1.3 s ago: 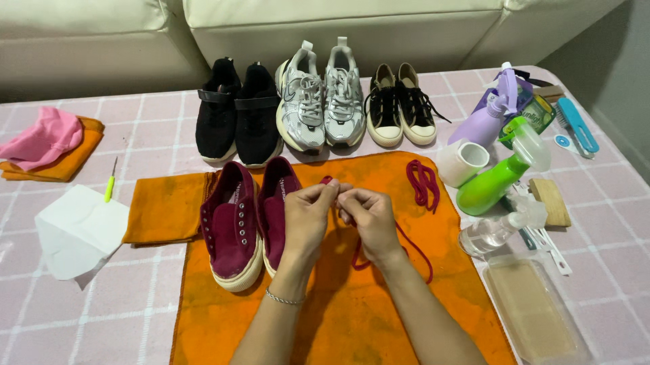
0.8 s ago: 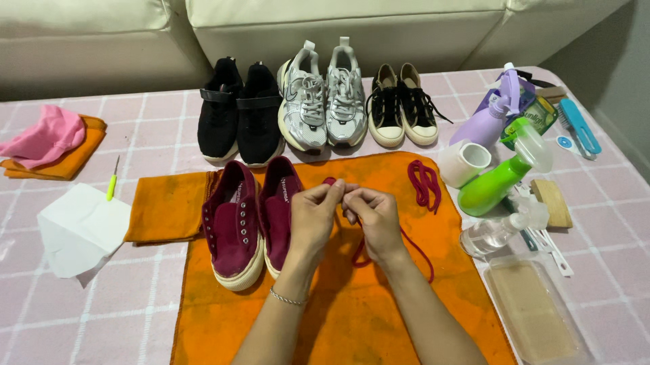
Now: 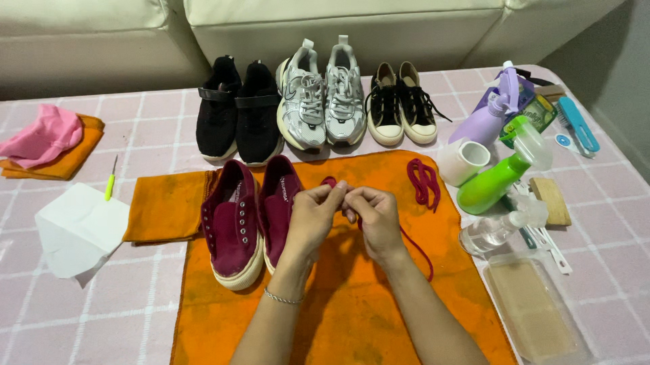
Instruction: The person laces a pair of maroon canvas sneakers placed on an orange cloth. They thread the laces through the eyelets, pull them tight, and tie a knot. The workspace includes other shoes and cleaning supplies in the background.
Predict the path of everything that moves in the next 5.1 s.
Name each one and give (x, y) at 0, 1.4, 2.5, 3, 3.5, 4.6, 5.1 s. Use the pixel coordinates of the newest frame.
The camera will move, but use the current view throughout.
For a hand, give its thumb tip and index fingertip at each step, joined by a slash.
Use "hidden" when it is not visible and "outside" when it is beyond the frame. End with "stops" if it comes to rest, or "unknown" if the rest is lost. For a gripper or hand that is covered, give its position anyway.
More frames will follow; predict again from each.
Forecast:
red shoelace: (355, 219) (337, 194) (333, 194) (334, 193) (336, 194) (340, 196) (336, 185)
left hand: (352, 183)/(357, 196) (336, 178)/(345, 182) (324, 174)/(332, 174) (318, 174)/(331, 176) (334, 174)/(348, 181) (346, 180)/(357, 192) (353, 179)/(364, 203)

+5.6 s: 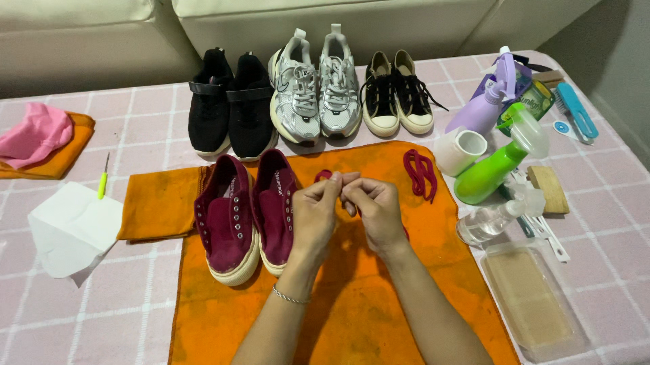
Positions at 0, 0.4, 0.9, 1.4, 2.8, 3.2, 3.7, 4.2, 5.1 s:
red shoelace: (325, 176) (323, 189) (332, 191) (367, 221) (337, 201) (337, 195) (341, 203) (331, 198) (344, 213)
left hand: (340, 170)/(357, 181) (310, 165)/(328, 168) (322, 170)/(337, 175) (360, 178)/(374, 183) (326, 161)/(339, 163) (326, 164)/(341, 167) (341, 168)/(354, 174) (318, 161)/(332, 160) (349, 164)/(363, 172)
right hand: (344, 190)/(341, 198) (334, 196)/(332, 205) (342, 198)/(339, 204) (357, 195)/(354, 206) (349, 217)/(348, 225) (343, 220)/(356, 224) (343, 190)/(338, 199) (344, 235)/(344, 252) (346, 194)/(340, 203)

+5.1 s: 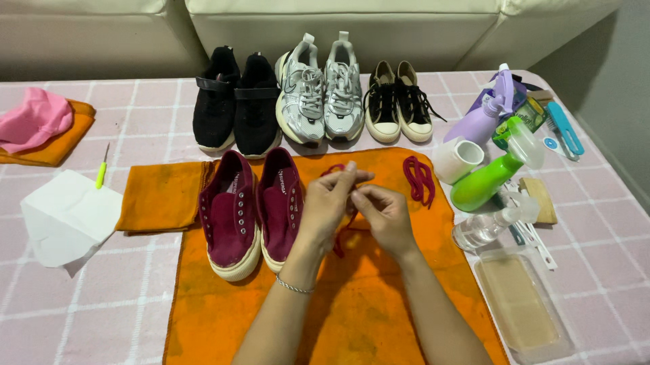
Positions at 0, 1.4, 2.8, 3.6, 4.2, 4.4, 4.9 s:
red shoelace: (350, 213) (365, 220) (362, 197) (366, 202) (365, 204) (362, 198) (361, 197)
left hand: (359, 165)/(371, 174) (374, 174)/(384, 200) (362, 164)/(384, 173) (370, 174)/(386, 183) (382, 184)/(387, 214) (365, 173)/(381, 180) (356, 166)/(374, 174)
right hand: (353, 194)/(346, 203) (363, 196)/(357, 210) (363, 202)/(357, 213) (366, 200)/(361, 212) (369, 202)/(364, 213) (363, 203)/(358, 215) (365, 204)/(360, 216)

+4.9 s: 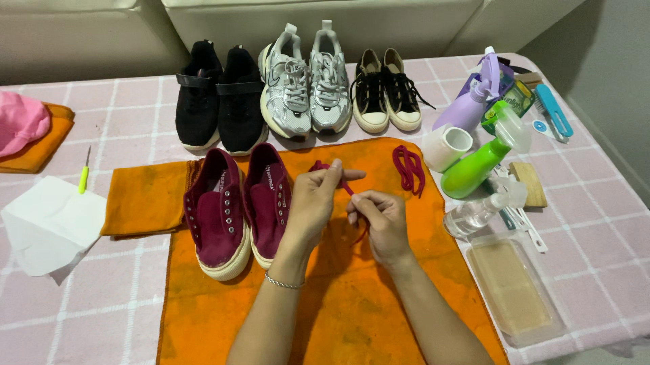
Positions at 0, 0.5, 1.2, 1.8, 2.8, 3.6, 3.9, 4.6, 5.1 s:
red shoelace: (348, 190) (350, 190) (360, 203) (346, 185) (315, 177) (360, 204) (353, 203) (318, 179) (318, 177)
left hand: (341, 159)/(361, 166) (347, 162)/(363, 173) (352, 190)/(366, 190) (332, 175)/(339, 175) (374, 201)/(379, 202) (355, 207)/(345, 222) (353, 189)/(344, 214) (346, 199)/(344, 213) (338, 192)/(329, 210)
right hand: (353, 197)/(349, 209) (355, 198)/(351, 211) (365, 196)/(359, 209) (389, 224)/(378, 229) (417, 197)/(402, 189) (374, 209)/(373, 216) (352, 215)/(352, 217) (342, 209)/(333, 209) (321, 235)/(324, 237)

